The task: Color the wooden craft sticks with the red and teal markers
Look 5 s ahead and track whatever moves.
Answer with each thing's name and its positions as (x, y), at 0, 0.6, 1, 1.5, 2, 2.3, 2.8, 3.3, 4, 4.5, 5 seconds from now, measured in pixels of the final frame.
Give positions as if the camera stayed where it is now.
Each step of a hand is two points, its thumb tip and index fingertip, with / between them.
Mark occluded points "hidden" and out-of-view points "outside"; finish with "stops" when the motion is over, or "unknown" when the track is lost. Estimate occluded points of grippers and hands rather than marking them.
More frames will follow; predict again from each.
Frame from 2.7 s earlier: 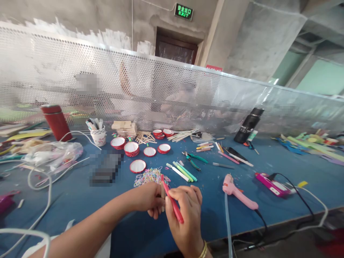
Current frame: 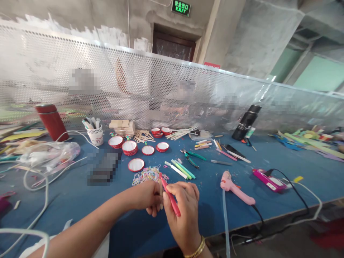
red marker: (171, 198) (171, 197) (173, 199) (173, 197) (174, 197) (178, 196) (192, 213) (241, 243) (194, 165) (190, 166) (186, 167)
right hand: (168, 193)/(167, 190) (168, 194)/(167, 190) (168, 193)/(167, 190) (168, 193)/(167, 189) (169, 192)/(168, 189) (171, 192)/(167, 188) (187, 204)/(182, 193) (224, 232)/(213, 216) (192, 165)/(193, 160) unknown

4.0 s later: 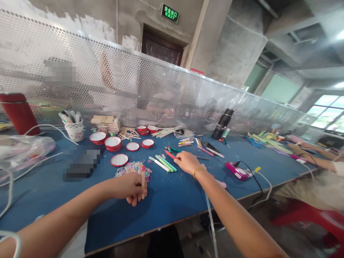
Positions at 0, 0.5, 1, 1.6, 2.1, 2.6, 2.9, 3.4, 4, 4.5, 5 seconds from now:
red marker: (172, 156) (169, 157) (166, 159) (163, 157) (164, 159) (166, 162) stops
teal marker: (169, 164) (169, 164) (169, 164) (169, 164) (162, 167) (163, 167) (163, 167) (161, 158) (177, 201) (194, 197) (152, 191)
left hand: (147, 194)/(143, 199) (147, 194)/(143, 199) (145, 195)/(143, 200) (144, 195)/(143, 200) (144, 195)/(141, 201) (143, 196)/(141, 202) (144, 195)/(141, 202) (144, 196)/(141, 201) (146, 195)/(142, 201) (146, 194)/(144, 198) (145, 199)/(139, 205)

